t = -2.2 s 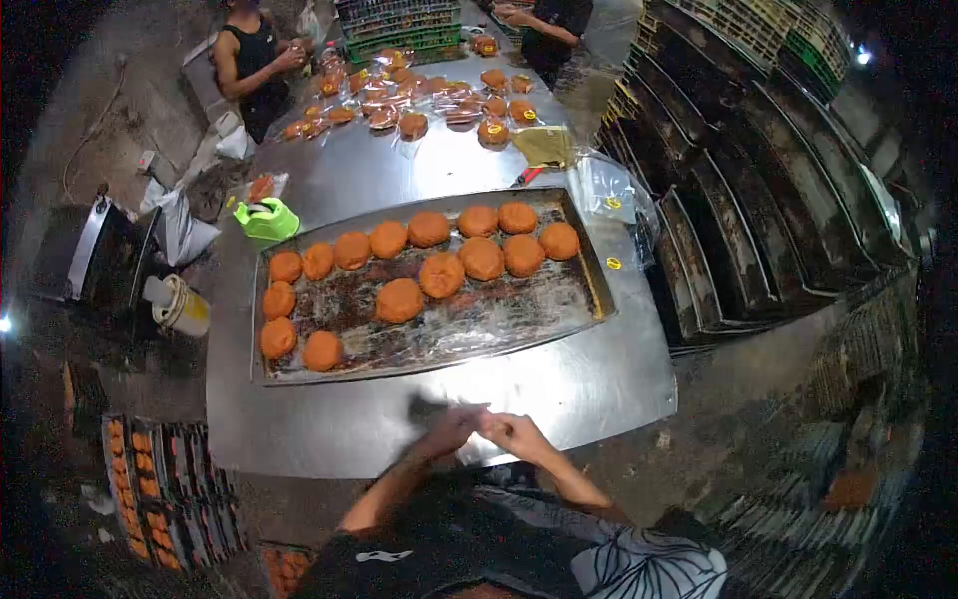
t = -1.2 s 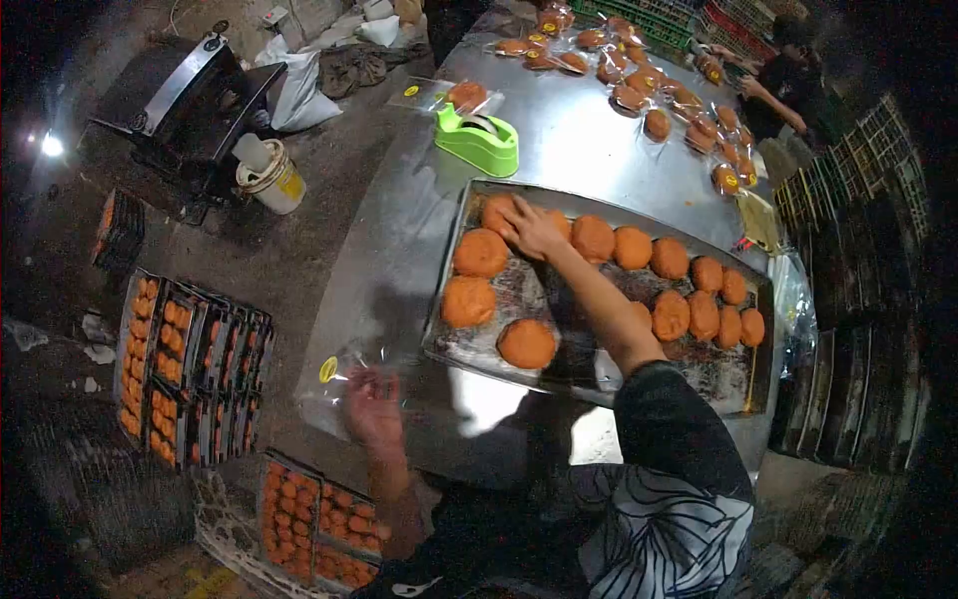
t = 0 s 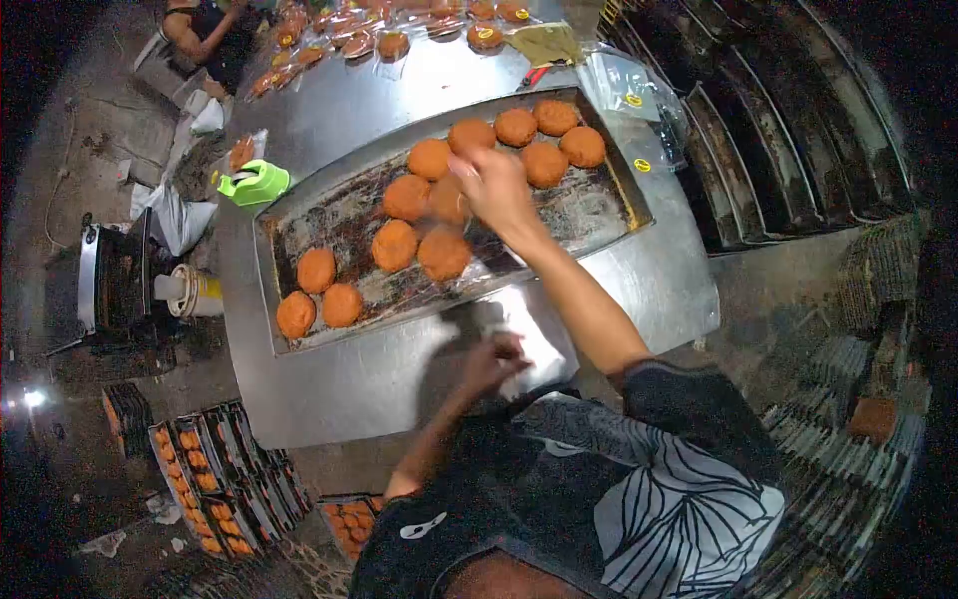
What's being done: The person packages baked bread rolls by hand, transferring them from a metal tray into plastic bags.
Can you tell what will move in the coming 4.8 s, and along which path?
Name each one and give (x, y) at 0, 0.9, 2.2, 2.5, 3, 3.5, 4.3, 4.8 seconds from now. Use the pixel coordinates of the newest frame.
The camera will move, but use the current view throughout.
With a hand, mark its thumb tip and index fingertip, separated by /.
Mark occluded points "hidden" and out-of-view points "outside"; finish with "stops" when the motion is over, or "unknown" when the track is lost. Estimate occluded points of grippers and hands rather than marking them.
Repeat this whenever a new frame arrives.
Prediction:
round bread roll: (542, 163) (542, 163) (542, 163) (542, 163) (542, 163) (542, 163) (515, 201) (387, 319)
round bread roll: (445, 252) (445, 252) (387, 317) (393, 303) hidden hidden hidden hidden
clear plastic bag with yellow label: hidden (520, 353) (296, 329) (366, 319) hidden hidden hidden hidden
clear plastic bag with yellow label: hidden hidden hidden hidden (513, 359) (507, 338) (312, 332) (338, 323)
left hand: (521, 363)/(517, 342) (537, 384)/(530, 379) (336, 345)/(339, 309) (423, 348)/(430, 331) (517, 356)/(521, 354) (535, 365)/(531, 360) (319, 339)/(319, 319) (361, 340)/(372, 308)
right hand: (450, 181)/(452, 170) (541, 388)/(546, 373) (377, 365)/(387, 300) (413, 344)/(422, 293) (509, 382)/(512, 379) (544, 336)/(531, 336) (502, 223)/(509, 193) (389, 361)/(399, 293)

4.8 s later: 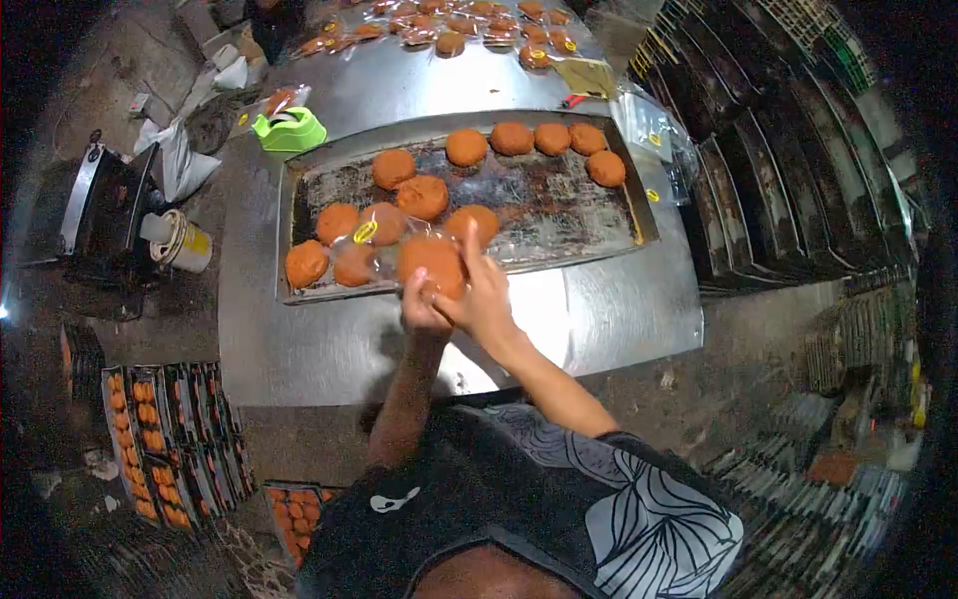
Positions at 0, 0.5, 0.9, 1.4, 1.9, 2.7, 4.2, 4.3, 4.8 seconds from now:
round bread roll: (587, 139) (587, 139) (587, 139) (587, 139) (587, 139) (467, 243) hidden hidden hidden
round bread roll: (606, 168) (606, 168) (606, 168) (606, 168) (606, 168) (606, 168) (606, 168) (606, 168) (543, 214)
round bread roll: (431, 265) (425, 253) (547, 118) hidden hidden hidden hidden hidden hidden
clear plastic bag with yellow label: (392, 250) (410, 250) (543, 117) hidden hidden hidden hidden hidden hidden
clear plastic bag with yellow label: hidden hidden hidden (548, 328) (483, 236) (402, 243) hidden hidden hidden
clear plastic bag with yellow label: hidden hidden hidden hidden hidden hidden (557, 300) (557, 259) (342, 271)
left hand: (411, 273)/(424, 248) (399, 262)/(429, 244) (535, 361)/(533, 350) (555, 342)/(551, 345) (484, 240)/(488, 229) (413, 256)/(396, 233) (587, 342)/(582, 334) (551, 311)/(549, 301) (344, 274)/(345, 261)
right hand: (434, 299)/(473, 226) (440, 286)/(477, 224) (508, 163)/(513, 133) (563, 348)/(565, 342) (532, 238)/(518, 235) (491, 260)/(499, 205) (594, 298)/(572, 288) (585, 284)/(558, 271) (531, 229)/(544, 212)

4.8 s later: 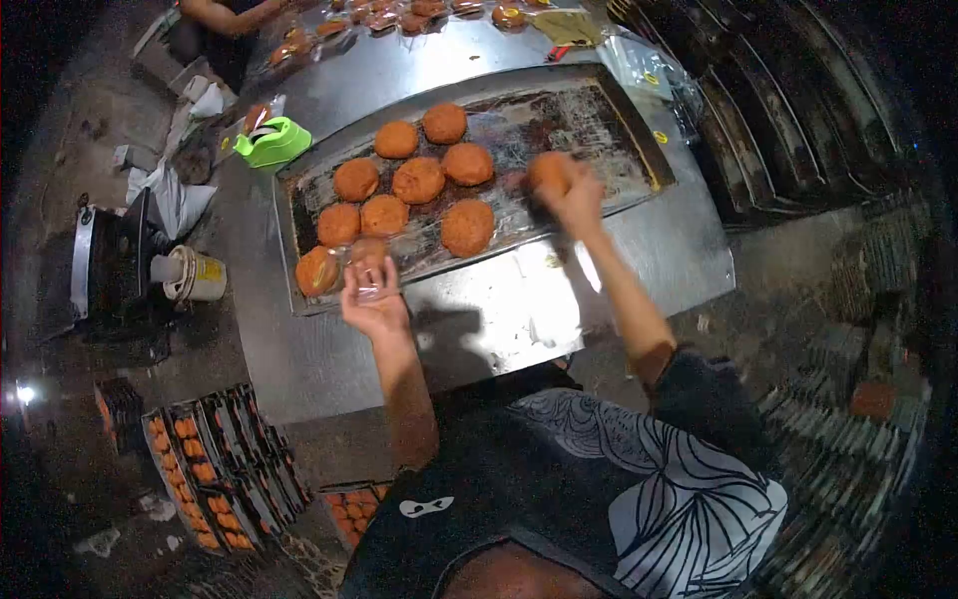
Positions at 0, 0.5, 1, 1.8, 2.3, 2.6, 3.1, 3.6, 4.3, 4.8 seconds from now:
round bread roll: (383, 216) (383, 216) (383, 216) (383, 216) (383, 216) (383, 216) (383, 216) (383, 216) (383, 216) (319, 284)
round bread roll: (551, 174) (466, 264) hidden hidden hidden hidden hidden hidden hidden hidden
round bread roll: (467, 226) (467, 226) (467, 226) (467, 226) (395, 268) (439, 253) (471, 283) hidden hidden hidden
clear plastic bag with yellow label: (350, 274) (449, 254) hidden hidden hidden hidden hidden hidden hidden hidden
clear plastic bag with yellow label: hidden hidden (578, 285) (445, 281) (324, 279) (379, 241) (482, 275) hidden hidden hidden
clear plastic bag with yellow label: hidden hidden hidden hidden hidden hidden hidden (580, 307) (370, 273) (269, 309)
left hand: (352, 277)/(352, 263) (459, 278)/(482, 259) (578, 321)/(575, 317) (446, 287)/(453, 270) (325, 295)/(324, 276) (421, 272)/(435, 248) (552, 324)/(542, 294) (576, 310)/(577, 308) (360, 282)/(369, 267) (275, 321)/(272, 302)
right hand: (541, 192)/(551, 172) (493, 310)/(527, 241) (590, 299)/(586, 277) (493, 278)/(466, 279) (384, 265)/(414, 219) (425, 258)/(477, 206) (503, 237)/(500, 227) (599, 336)/(599, 332) (405, 265)/(393, 260) (319, 298)/(295, 234)

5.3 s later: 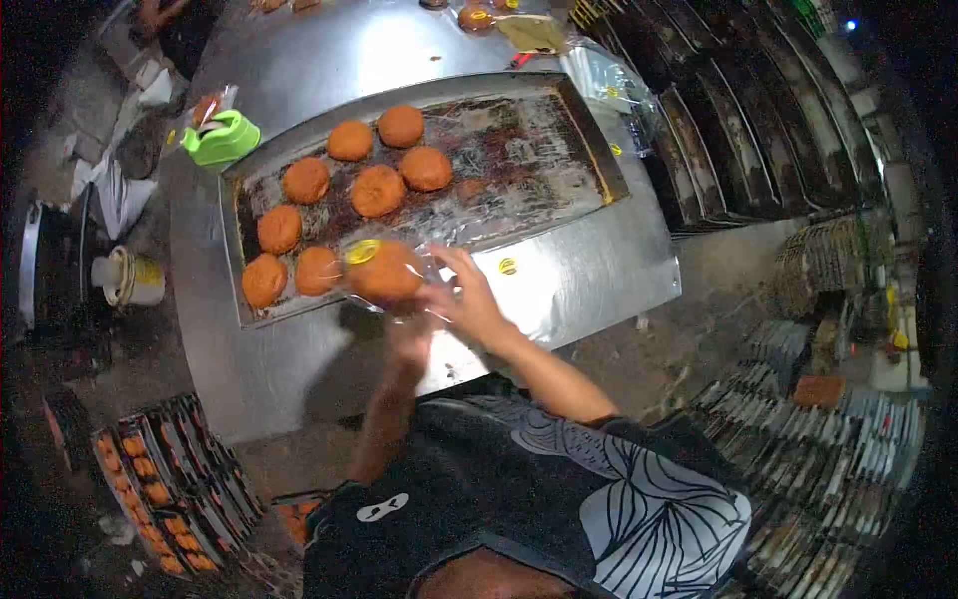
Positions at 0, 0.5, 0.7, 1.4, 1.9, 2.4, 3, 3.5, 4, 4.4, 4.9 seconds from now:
round bread roll: (305, 181) (305, 181) (305, 181) (305, 181) (305, 181) (305, 181) (305, 181) (305, 181) (305, 181) (322, 182) (348, 266)
round bread roll: (316, 271) (316, 271) (316, 271) (313, 270) (382, 249) (391, 236) hidden hidden hidden hidden hidden
clear plastic bag with yellow label: hidden (535, 314) (542, 304) (253, 325) (244, 287) (391, 230) hidden hidden hidden hidden hidden
clear plastic bag with yellow label: hidden hidden hidden hidden hidden hidden (532, 318) (542, 319) (356, 204) (202, 343) (278, 246)
left hand: (429, 315)/(431, 287) (528, 308)/(529, 306) (549, 310)/(552, 309) (269, 326)/(273, 317) (241, 296)/(245, 278) (452, 297)/(454, 280) (525, 319)/(524, 318) (546, 328)/(539, 327) (363, 253)/(362, 236) (198, 350)/(195, 330) (311, 271)/(295, 242)
right hand: (428, 286)/(431, 251) (540, 332)/(532, 332) (561, 324)/(561, 328) (305, 282)/(307, 269) (368, 242)/(377, 222) (464, 251)/(472, 221) (552, 342)/(542, 335) (549, 338)/(560, 343) (393, 204)/(358, 210) (320, 201)/(315, 172) (362, 282)/(362, 202)

